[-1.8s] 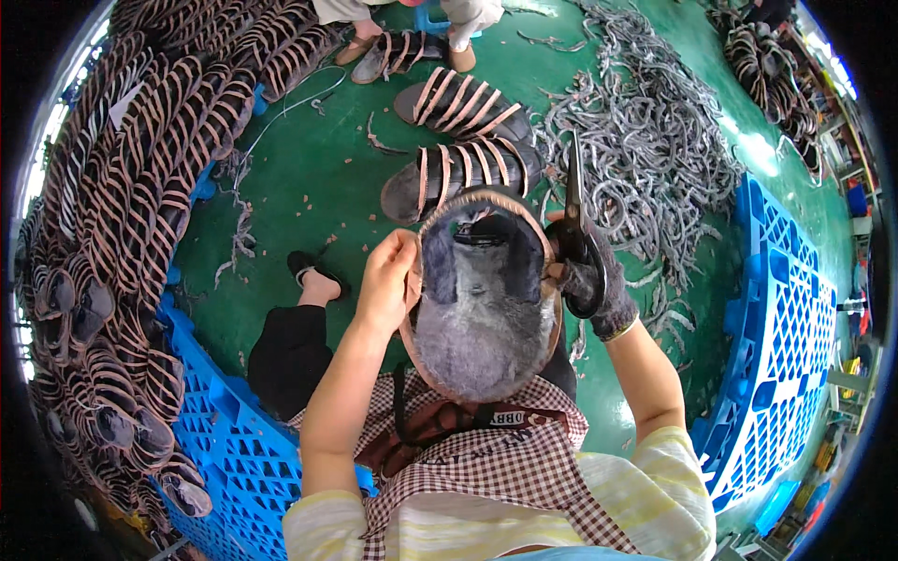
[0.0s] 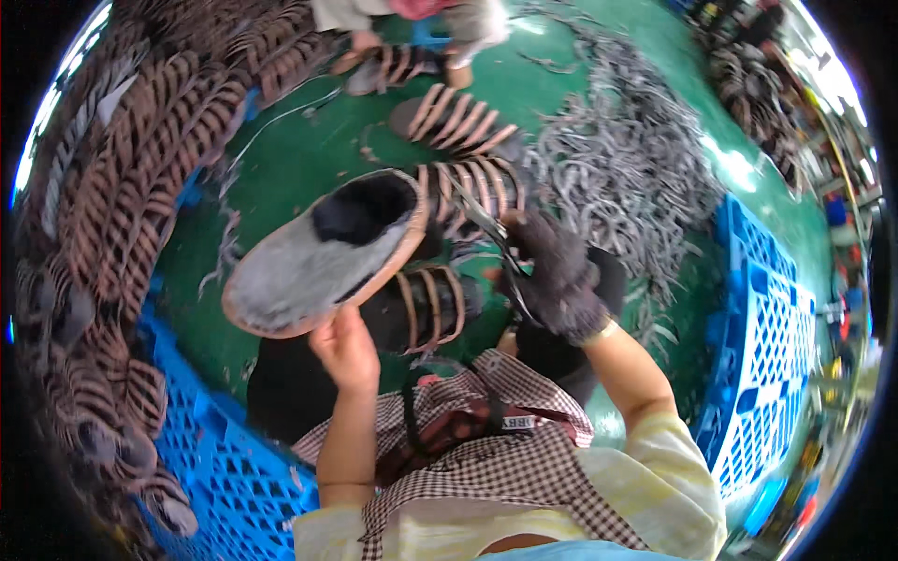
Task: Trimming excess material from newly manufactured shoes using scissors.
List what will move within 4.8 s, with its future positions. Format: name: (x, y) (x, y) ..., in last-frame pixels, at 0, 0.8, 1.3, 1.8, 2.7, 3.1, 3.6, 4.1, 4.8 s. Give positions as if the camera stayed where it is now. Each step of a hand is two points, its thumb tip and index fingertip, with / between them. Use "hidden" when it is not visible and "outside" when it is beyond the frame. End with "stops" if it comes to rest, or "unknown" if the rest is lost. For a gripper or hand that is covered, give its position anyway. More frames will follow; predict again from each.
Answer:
black-handled metal scissors: (502, 245) (478, 277) (473, 308) (457, 326) (455, 306) (451, 325) (442, 334) (473, 283) (538, 223)
black fur-lined shoe upper with tan trim: (330, 255) (336, 281) (368, 279) (397, 278) (374, 286) (375, 294) (371, 299) (403, 250) (442, 238)
left hand: (344, 306)/(350, 307) (311, 322)/(315, 294) (352, 321)/(362, 303) (404, 325)/(415, 321) (331, 296)/(349, 280) (349, 309)/(370, 297) (386, 331)/(392, 325) (428, 316)/(428, 303) (355, 255)/(369, 250)
right hand: (494, 273)/(498, 223) (500, 298)/(488, 254) (498, 338)/(480, 295) (462, 355)/(470, 311) (460, 341)/(452, 290) (453, 355)/(440, 304) (440, 364)/(430, 321) (471, 295)/(476, 270) (518, 257)/(516, 233)

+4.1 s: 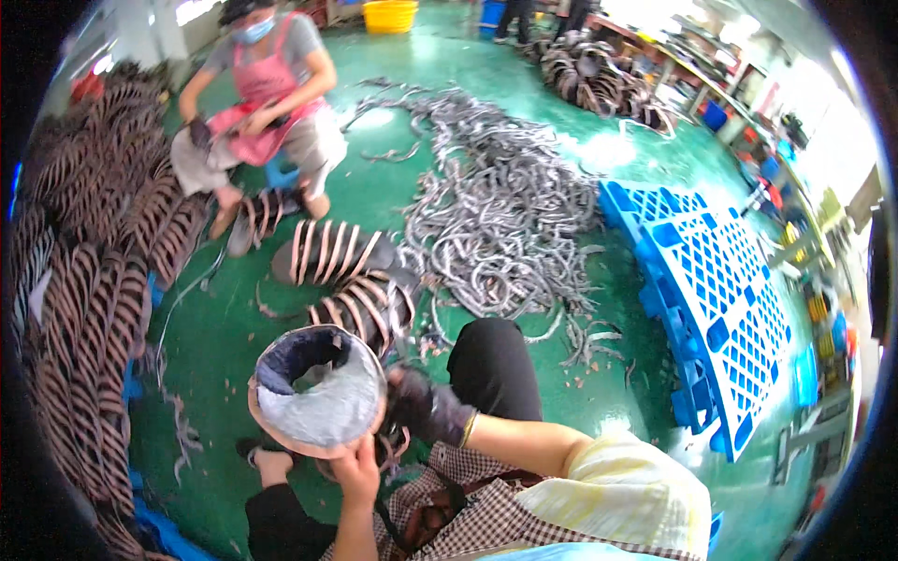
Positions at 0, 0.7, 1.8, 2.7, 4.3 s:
black-handled metal scissors: (393, 393) (415, 326) (358, 435) (377, 437) (403, 322)
black fur-lined shoe upper with tan trim: (319, 390) (358, 360) (316, 410) (367, 428) (327, 337)
black fur-lined shoe upper with tan trim: (308, 480) (308, 480) hidden hidden (287, 433)
left hand: (363, 438)/(359, 427) (283, 407)/(292, 399) (315, 457)/(314, 443) (334, 474)/(332, 450) (314, 426)/(305, 429)
right hand: (396, 404)/(391, 381) (411, 363)/(401, 342) (378, 451)/(355, 416) (394, 463)/(378, 429) (400, 316)/(393, 322)

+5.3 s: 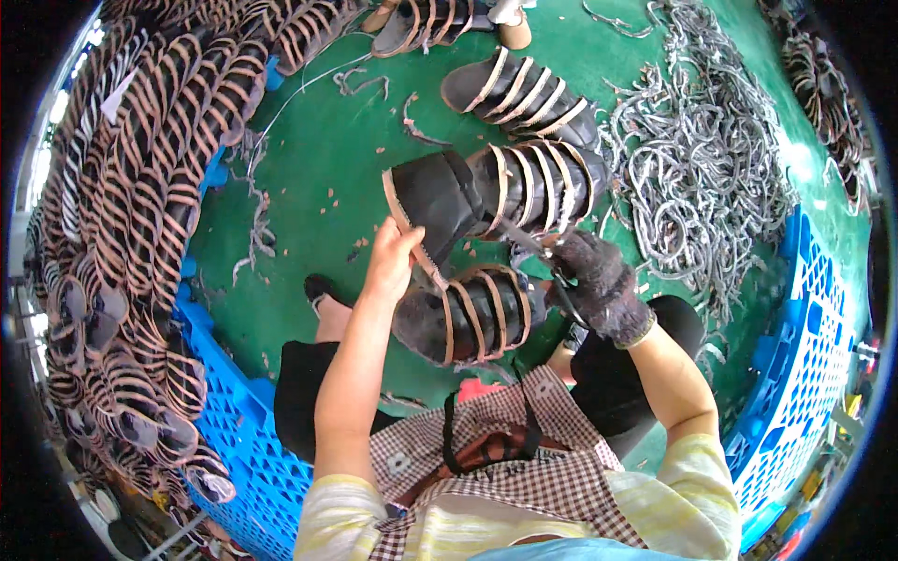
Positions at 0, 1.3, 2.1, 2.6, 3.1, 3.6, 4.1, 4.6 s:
black-handled metal scissors: (544, 252) (651, 300) (678, 312) (623, 308) (541, 361) (539, 381) (520, 399) (511, 403)
black fur-lined shoe upper with tan trim: (432, 210) (561, 349) (494, 359) (433, 324) (366, 381) (375, 370) (391, 383) (403, 376)
left hand: (419, 229)/(418, 213) (495, 325)/(491, 324) (411, 272)/(428, 247) (444, 385)/(445, 366) (381, 431)/(364, 400) (338, 411)/(341, 378) (370, 415)/(383, 383) (422, 405)/(442, 391)
right hand: (551, 281)/(552, 244) (633, 322)/(641, 287) (633, 344)/(633, 290) (564, 351)/(602, 293) (549, 385)/(559, 355) (565, 393)/(557, 365) (551, 411)/(539, 389) (532, 421)/(529, 391)

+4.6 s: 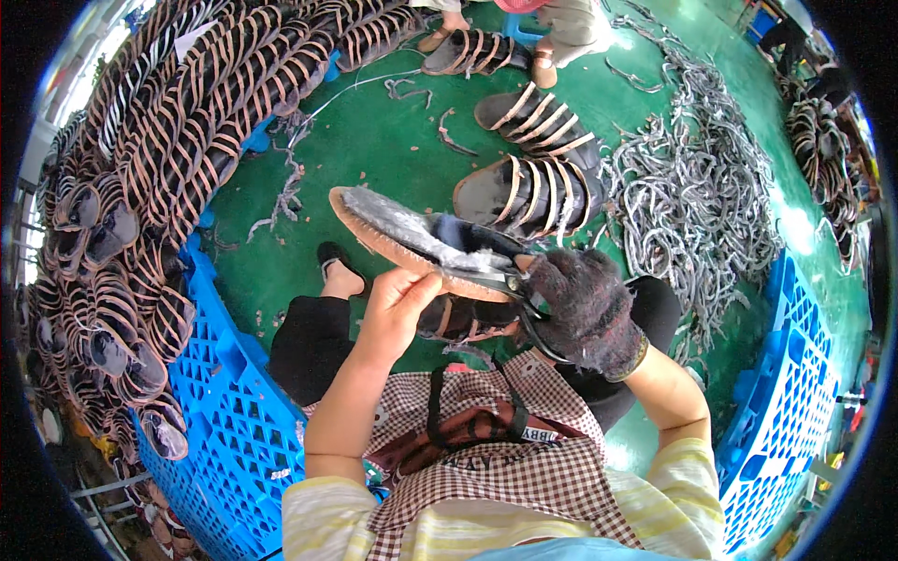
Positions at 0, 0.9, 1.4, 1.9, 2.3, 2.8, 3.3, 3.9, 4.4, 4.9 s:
black-handled metal scissors: (514, 285) (501, 308) (506, 302) (571, 278) (604, 258) (536, 298) (518, 303) (499, 299) (502, 312) (509, 311)
black fur-lined shoe upper with tan trim: (428, 245) (452, 262) (447, 259) (483, 258) (519, 252) (434, 261) (437, 262) (442, 248) (452, 254) (464, 265)
left hand: (439, 273)/(455, 270) (408, 240)/(428, 239) (451, 291)/(461, 287) (498, 323)/(493, 295) (435, 258)/(446, 257) (395, 264)/(403, 247) (412, 283)/(423, 270) (453, 305)/(455, 301) (453, 321)/(454, 319) (457, 332)/(459, 326)
right hand: (529, 315)/(530, 265) (502, 339)/(513, 288) (510, 341)/(518, 282) (550, 277)/(541, 264) (580, 273)/(573, 249) (544, 325)/(550, 279) (529, 332)/(535, 297) (505, 339)/(514, 283) (506, 352)/(514, 291) (507, 353)/(510, 297)

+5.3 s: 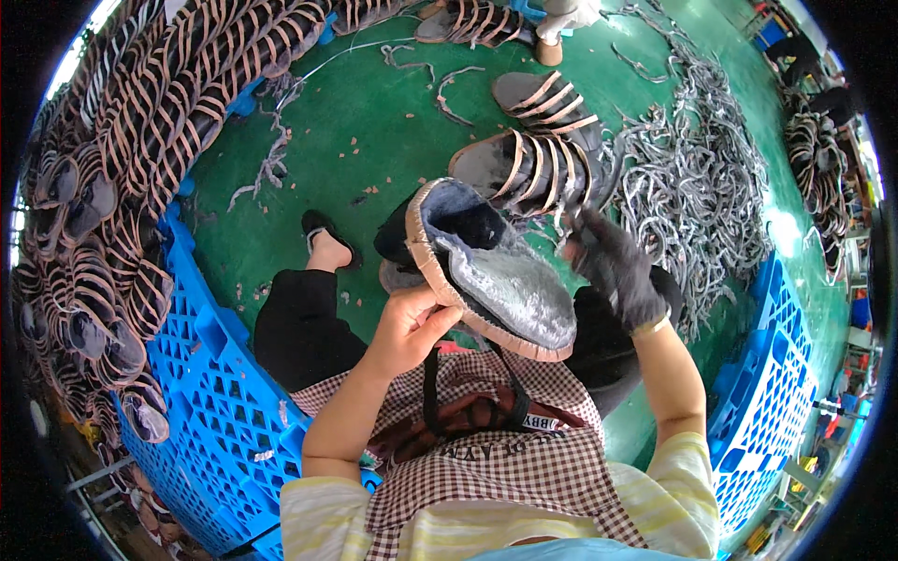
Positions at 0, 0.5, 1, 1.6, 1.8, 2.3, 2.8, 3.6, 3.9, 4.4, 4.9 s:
black-handled metal scissors: (582, 224) (560, 221) (538, 248) (600, 183) (616, 172) (583, 179) (645, 198) (649, 261) (663, 265) (664, 208) (661, 205)
black fur-lined shoe upper with tan trim: (484, 269) (483, 270) (482, 216) (497, 163) stops
black fur-lined shoe upper with tan trim: (397, 276) (397, 276) (397, 276) (393, 253) (420, 244) (503, 140) (580, 255) (580, 308) (586, 298) (556, 198) (545, 167)
left hand: (456, 310)/(461, 307) (450, 319)/(453, 313) (374, 202)/(423, 209) (420, 280)/(418, 280) (442, 249)/(432, 229) (490, 169)/(486, 163) (550, 214)/(560, 189) (529, 265)/(527, 255) (522, 220)/(521, 226) (524, 285)/(536, 260) (491, 249)/(500, 231)
right hand: (562, 262)/(564, 228) (550, 251)/(557, 219) (522, 261)/(530, 215) (581, 205)/(587, 173) (591, 194)/(605, 165) (568, 199)/(576, 165) (623, 224)/(641, 187) (653, 257)/(634, 253) (631, 291)/(641, 250) (622, 211)/(642, 185) (612, 212)/(632, 183)

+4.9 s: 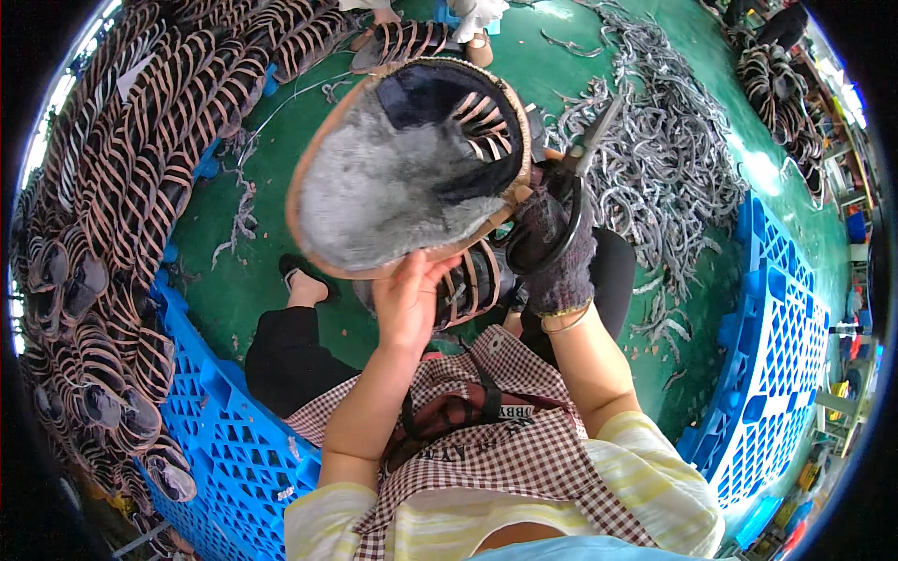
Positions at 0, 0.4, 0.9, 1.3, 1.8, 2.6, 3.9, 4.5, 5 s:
black-handled metal scissors: (572, 171) (486, 259) (481, 267) (462, 273) (464, 273) (452, 283) (527, 226) (533, 223) (434, 276)
black fur-lined shoe upper with tan trim: (410, 168) (333, 245) (317, 247) (354, 243) (369, 241) (387, 235) (398, 223) (436, 237) (377, 255)
left hand: (415, 253)/(421, 235) (336, 283)/(342, 283) (328, 293)/(330, 278) (330, 294)/(338, 265) (358, 281)/(375, 269) (434, 291)/(432, 294) (415, 294)/(418, 288) (350, 242)/(360, 233) (372, 279)/(381, 261)
right hand: (520, 191)/(540, 158) (494, 281)/(497, 236) (500, 289)/(498, 249) (491, 292)/(475, 251) (481, 311)/(476, 257) (452, 317)/(462, 273) (504, 232)/(491, 225) (510, 268)/(510, 244) (446, 309)/(447, 253)

